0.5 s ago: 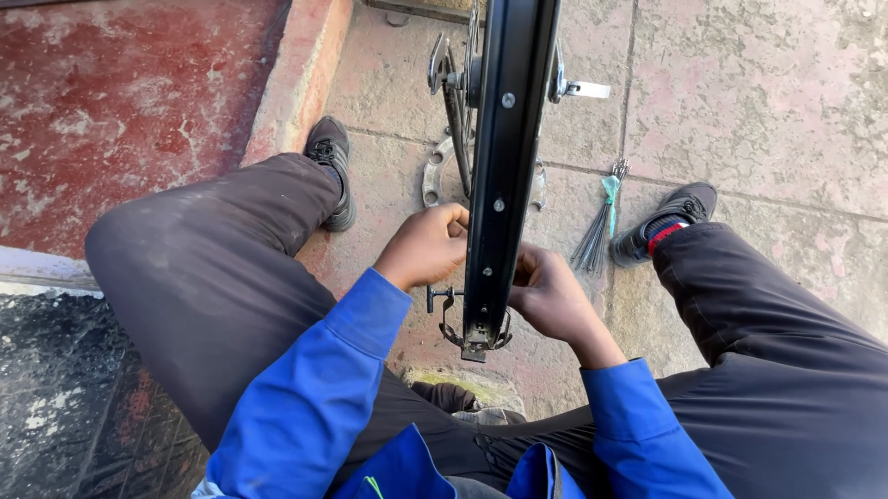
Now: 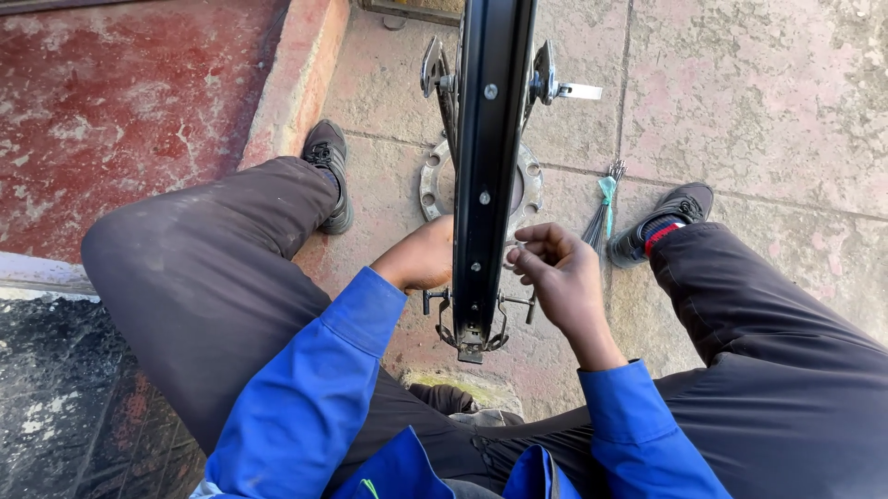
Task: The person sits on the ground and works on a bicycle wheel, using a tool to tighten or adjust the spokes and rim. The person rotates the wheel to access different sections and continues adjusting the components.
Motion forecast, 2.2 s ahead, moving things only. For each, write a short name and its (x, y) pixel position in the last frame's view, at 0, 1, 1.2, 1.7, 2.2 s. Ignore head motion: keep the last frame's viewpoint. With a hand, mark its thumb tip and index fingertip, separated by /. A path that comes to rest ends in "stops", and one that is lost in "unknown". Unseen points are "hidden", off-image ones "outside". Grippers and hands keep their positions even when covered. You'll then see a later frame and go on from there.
right hand: (511, 256)/(515, 241) (483, 279)/(489, 269) (478, 277)/(488, 269) (475, 286)/(490, 276) (484, 285)/(484, 278)

